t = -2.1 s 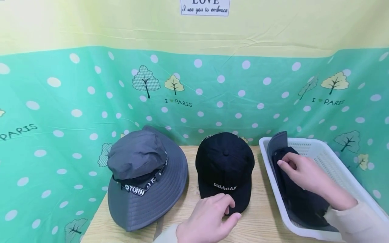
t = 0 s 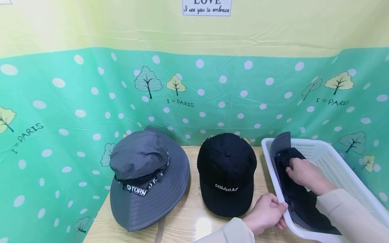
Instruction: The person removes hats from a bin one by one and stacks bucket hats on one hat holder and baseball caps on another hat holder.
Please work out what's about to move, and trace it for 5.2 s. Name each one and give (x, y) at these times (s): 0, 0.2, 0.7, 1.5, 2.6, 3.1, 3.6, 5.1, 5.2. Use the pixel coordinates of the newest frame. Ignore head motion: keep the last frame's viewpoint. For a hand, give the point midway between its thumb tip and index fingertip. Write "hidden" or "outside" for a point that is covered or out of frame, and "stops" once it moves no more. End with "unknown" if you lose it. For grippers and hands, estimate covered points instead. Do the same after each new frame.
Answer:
navy baseball cap with white R: (297, 188) (299, 186) (299, 178) (299, 163) (294, 171) (293, 165) (281, 152) (229, 155) (230, 157)
left hand: (285, 208) (285, 208) (284, 207) (284, 202) (284, 197) (281, 188) (257, 175) (201, 157) (202, 159)

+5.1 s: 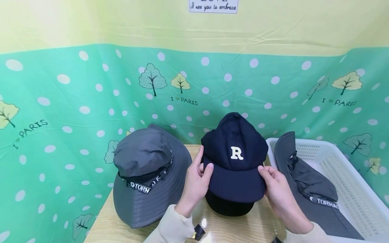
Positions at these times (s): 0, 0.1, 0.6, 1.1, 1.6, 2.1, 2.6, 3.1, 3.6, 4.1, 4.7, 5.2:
navy baseball cap with white R: (235, 155) (235, 157) (234, 165) (232, 169) (232, 171) stops
left hand: (206, 156) (206, 158) (204, 169) (205, 174) (205, 178) (205, 181) (206, 188) (206, 189) (206, 190) (206, 190) (203, 186) (215, 191)
right hand: (257, 171) (257, 174) (253, 182) (254, 185) (252, 188) (251, 191) (251, 194) (252, 192) (250, 193) (252, 195) (250, 195) (260, 194)

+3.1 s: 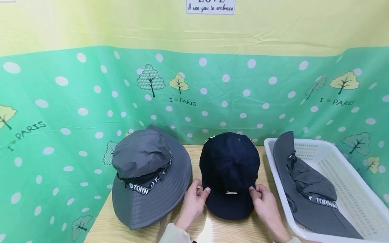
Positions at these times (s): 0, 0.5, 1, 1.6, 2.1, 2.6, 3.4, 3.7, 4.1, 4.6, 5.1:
gray bucket hat with lettered band: (308, 188) (308, 188) (308, 188) (308, 188) (308, 188) (308, 188) (308, 188) (308, 188) (298, 193) stops
left hand: (206, 190) (205, 190) (205, 191) (202, 186) (214, 192) (245, 205) (280, 214) (287, 218) (290, 218) stops
right hand: (251, 193) (250, 193) (251, 195) (249, 195) (259, 194) (277, 181) (283, 169) (281, 168) (279, 169) (281, 171) (284, 172)

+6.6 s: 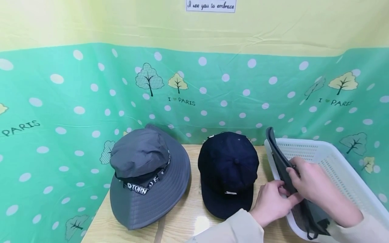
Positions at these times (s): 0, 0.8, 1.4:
gray bucket hat with lettered band: (292, 183) (296, 192) (314, 190)
left hand: (298, 197) (289, 193) (290, 195)
right hand: (289, 169) (296, 188) (328, 173)

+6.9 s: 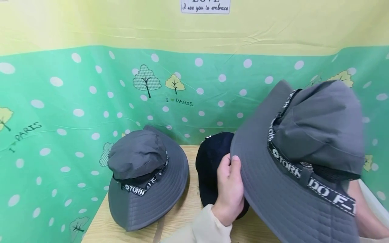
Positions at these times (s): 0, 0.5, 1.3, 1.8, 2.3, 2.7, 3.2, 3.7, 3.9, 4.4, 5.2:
gray bucket hat with lettered band: (306, 161) (264, 160) (217, 164) (188, 165) (156, 164) (139, 164) (136, 162) (136, 163) (138, 166) (138, 170) (141, 171)
left hand: (239, 155) (210, 155) (167, 162) (137, 166) (106, 172) (89, 172) (87, 174) (89, 179) (89, 180) (94, 183) (103, 184)

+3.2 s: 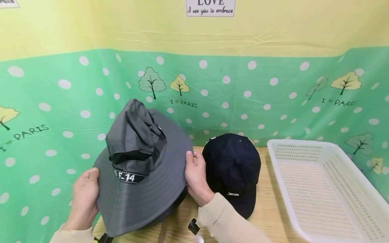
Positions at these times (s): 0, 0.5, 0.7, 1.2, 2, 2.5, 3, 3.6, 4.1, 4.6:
gray bucket hat with lettered band: (141, 163) (141, 163) (143, 166) (143, 170) (146, 171) (145, 172) (146, 167) (148, 172) (149, 174) hidden
left hand: (94, 173) (96, 178) (96, 179) (100, 182) (109, 184) (106, 177) (106, 172) (112, 179) (115, 179) unknown
right hand: (185, 154) (182, 158) (183, 162) (183, 164) (183, 168) (185, 165) (186, 163) (185, 170) (185, 171) unknown

